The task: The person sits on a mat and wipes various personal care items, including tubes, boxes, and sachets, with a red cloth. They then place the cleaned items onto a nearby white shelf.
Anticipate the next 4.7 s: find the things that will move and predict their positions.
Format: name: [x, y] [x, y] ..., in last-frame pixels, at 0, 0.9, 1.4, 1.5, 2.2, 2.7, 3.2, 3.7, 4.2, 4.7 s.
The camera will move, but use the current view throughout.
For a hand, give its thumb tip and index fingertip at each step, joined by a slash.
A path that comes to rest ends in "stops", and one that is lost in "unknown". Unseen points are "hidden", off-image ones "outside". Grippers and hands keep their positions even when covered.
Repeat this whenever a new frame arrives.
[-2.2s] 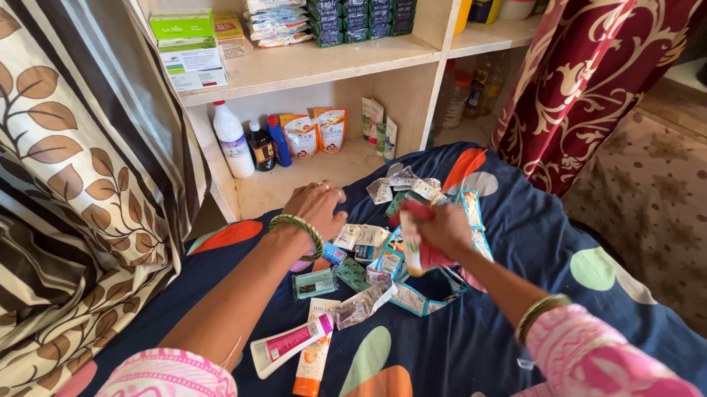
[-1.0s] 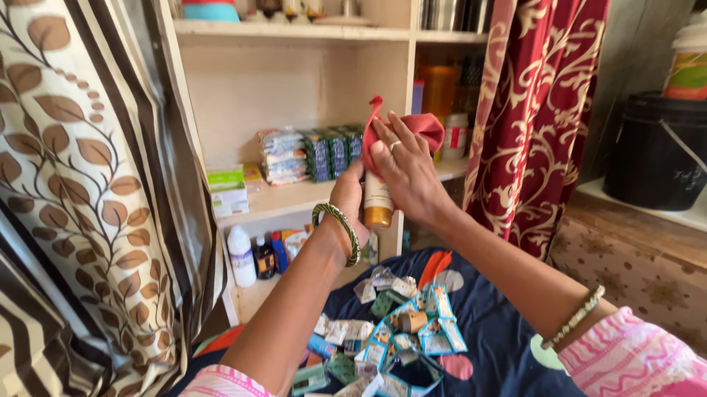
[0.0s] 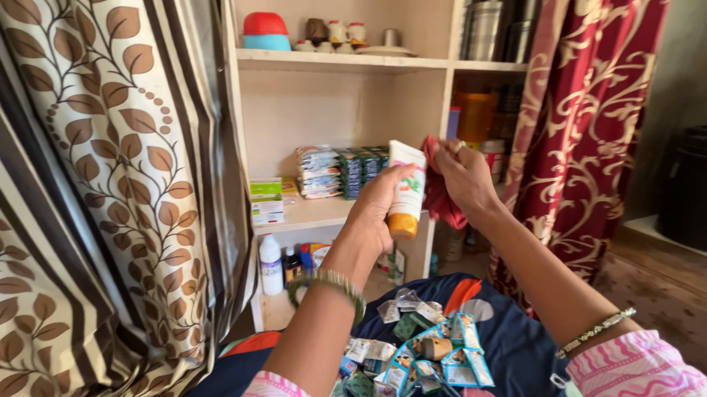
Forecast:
red cloth: [440, 190] [402, 263] [359, 265] [360, 277] [405, 290] [401, 285] [418, 299] [357, 196] [363, 168] [392, 173]
white tube with gold cap: [405, 190] [358, 217] [331, 220] [328, 217] [347, 210] [358, 213] [357, 217] [363, 227] [372, 244] [412, 220]
left hand: [411, 166]/[412, 173] [355, 205]/[353, 198] [313, 190]/[328, 204] [311, 186]/[327, 201] [342, 167]/[350, 185] [356, 192]/[346, 173] [329, 168]/[345, 163] [314, 166]/[347, 162] [318, 152]/[378, 165] [342, 152]/[408, 169]
right hand: [434, 145]/[427, 153] [386, 209]/[380, 242] [351, 250]/[350, 202] [349, 247]/[350, 199] [369, 254]/[364, 245] [377, 242]/[385, 212] [398, 275]/[388, 269] [367, 211]/[358, 193] [346, 208]/[355, 163] [400, 184]/[406, 187]

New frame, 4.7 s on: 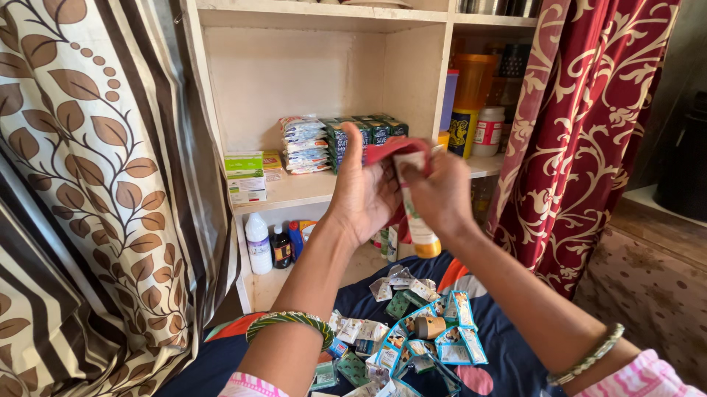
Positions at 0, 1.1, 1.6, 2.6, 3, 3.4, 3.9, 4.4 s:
red cloth: [395, 152] [457, 163] [428, 243] [442, 259] [433, 247] [433, 275] [481, 273] [453, 334]
white tube with gold cap: [418, 205] [401, 188] [385, 199] [399, 198] [411, 192] [414, 187] [423, 210] [408, 207]
left hand: [337, 127]/[413, 146] [407, 212]/[393, 203] [401, 214]/[396, 195] [398, 225]/[391, 199] [413, 217]/[408, 197] [401, 180]/[417, 190] [417, 201]/[421, 219] [413, 213]/[406, 212]
right hand: [404, 164]/[411, 167] [460, 138]/[458, 128] [394, 173]/[393, 170] [416, 163]/[424, 184] [466, 131]/[449, 167] [412, 155]/[428, 169] [460, 183]/[468, 187] [467, 196]/[471, 213]

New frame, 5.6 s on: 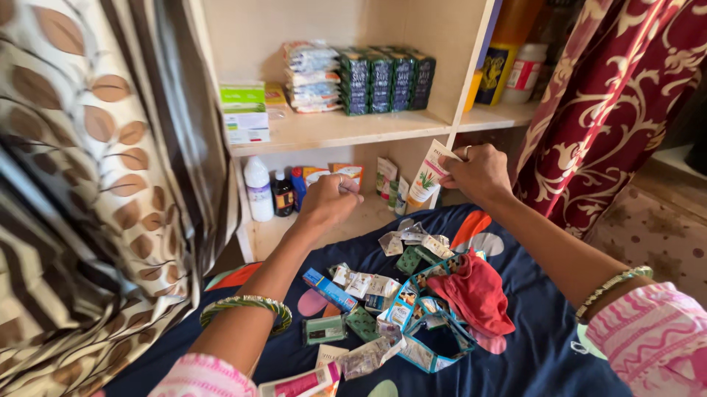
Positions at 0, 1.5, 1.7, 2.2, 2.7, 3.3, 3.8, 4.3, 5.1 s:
red cloth: [475, 293] [475, 293] [475, 293] [475, 293] [475, 293] [467, 319] [386, 270] [394, 296] [411, 293]
white tube with gold cap: [429, 176] [405, 216] [404, 217] [403, 216] stops
papaya tube with orange cap: [328, 360] [328, 360] [328, 360] [328, 360] [328, 360] [328, 360] [328, 360] [328, 360] [324, 387]
pink and white tube: [300, 384] [300, 384] [300, 384] [300, 384] [300, 384] [300, 384] [300, 384] outside outside
left hand: [357, 200]/[352, 193] [333, 220]/[330, 213] [331, 220]/[328, 214] [334, 220]/[331, 213] [346, 222]/[345, 214] [354, 268]/[353, 256] [338, 299]/[333, 287] [347, 394]/[330, 358] [335, 352]/[332, 343]
right hand: [441, 160]/[443, 162] [409, 211]/[412, 210] [409, 212]/[414, 213] [405, 208]/[412, 208] [388, 218]/[392, 210] [463, 308]/[462, 291] [416, 250]/[413, 239] [406, 262]/[404, 259] [425, 253]/[427, 250]

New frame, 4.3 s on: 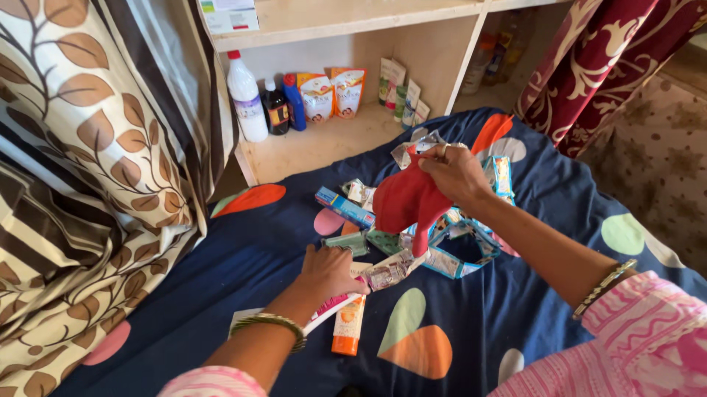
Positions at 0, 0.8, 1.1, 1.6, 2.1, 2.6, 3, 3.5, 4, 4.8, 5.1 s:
red cloth: [411, 201] [429, 195] [440, 170] [503, 10] outside outside outside [508, 12] outside outside outside
papaya tube with orange cap: [350, 313] [340, 289] [384, 210] [451, 169] [509, 83] [517, 53] [501, 24] [480, 96] [445, 81] outside outside
pink and white tube: [327, 308] [335, 301] [340, 297] [340, 297] hidden hidden hidden hidden hidden hidden hidden
left hand: [365, 295]/[345, 265] [349, 259]/[345, 252] [376, 189]/[364, 187] [408, 21]/[414, 40] outside outside outside outside outside outside outside
right hand: [422, 165]/[420, 163] [445, 151]/[446, 150] [460, 126]/[459, 125] [461, 116]/[464, 27] outside outside outside outside outside outside outside

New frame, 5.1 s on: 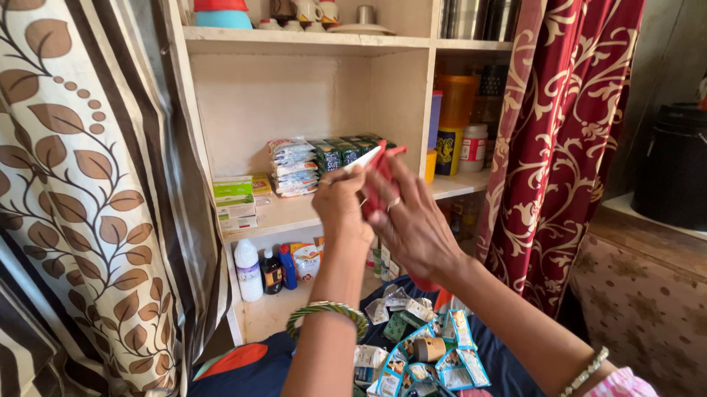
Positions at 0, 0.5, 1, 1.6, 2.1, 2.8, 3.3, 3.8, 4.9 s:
red cloth: [381, 190] [388, 207] [406, 276] [376, 210] [397, 145] [411, 159] [379, 196] [410, 286] [410, 290]
papaya tube with orange cap: [365, 176] [371, 177] [358, 199] [342, 177] [401, 253] [405, 237] [346, 179] [350, 196] [352, 201]
left hand: [362, 168]/[355, 167] [360, 165]/[356, 161] [321, 175]/[323, 172] [322, 147]/[355, 154] [362, 159]/[405, 164] [373, 171]/[398, 172] [327, 156]/[347, 150] [305, 151]/[323, 143] [302, 174]/[318, 166]
right hand: [369, 216]/[372, 166] [374, 232]/[387, 166] [366, 255]/[385, 199] [378, 266]/[362, 194] [379, 195]/[377, 150] [408, 166]/[410, 148] [374, 268]/[360, 188] [370, 266]/[371, 223] [373, 257]/[378, 211]

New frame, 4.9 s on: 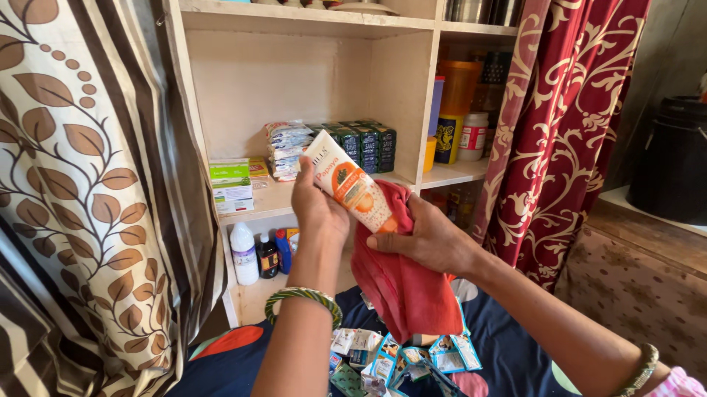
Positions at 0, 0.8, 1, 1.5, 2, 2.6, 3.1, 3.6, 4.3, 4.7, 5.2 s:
red cloth: [405, 276] [420, 279] [423, 281] [396, 225] [447, 284] [373, 208] [396, 225] [382, 177] [474, 299] [454, 328] [454, 328]
papaya tube with orange cap: [349, 185] [349, 181] [354, 180] [342, 171] [353, 189] [344, 177] [351, 194] [382, 249] [359, 271] [369, 283] [365, 282]
left hand: [299, 156]/[316, 149] [364, 173]/[365, 150] [366, 171]/[370, 146] [385, 176]/[386, 174] [334, 158]/[357, 160] [318, 164]/[384, 177] [314, 157]/[362, 169] [367, 185]/[410, 214] [369, 251]/[371, 252] [382, 272]/[381, 273] [372, 289]/[367, 282]
right hand: [370, 242]/[376, 196] [380, 241]/[401, 211] [380, 242]/[385, 232] [396, 247]/[401, 201] [394, 239]/[409, 219] [382, 248]/[356, 210] [399, 223]/[387, 185] [385, 188]/[381, 158] [444, 274]/[450, 265] [393, 245]/[386, 247] [371, 273]/[374, 269]

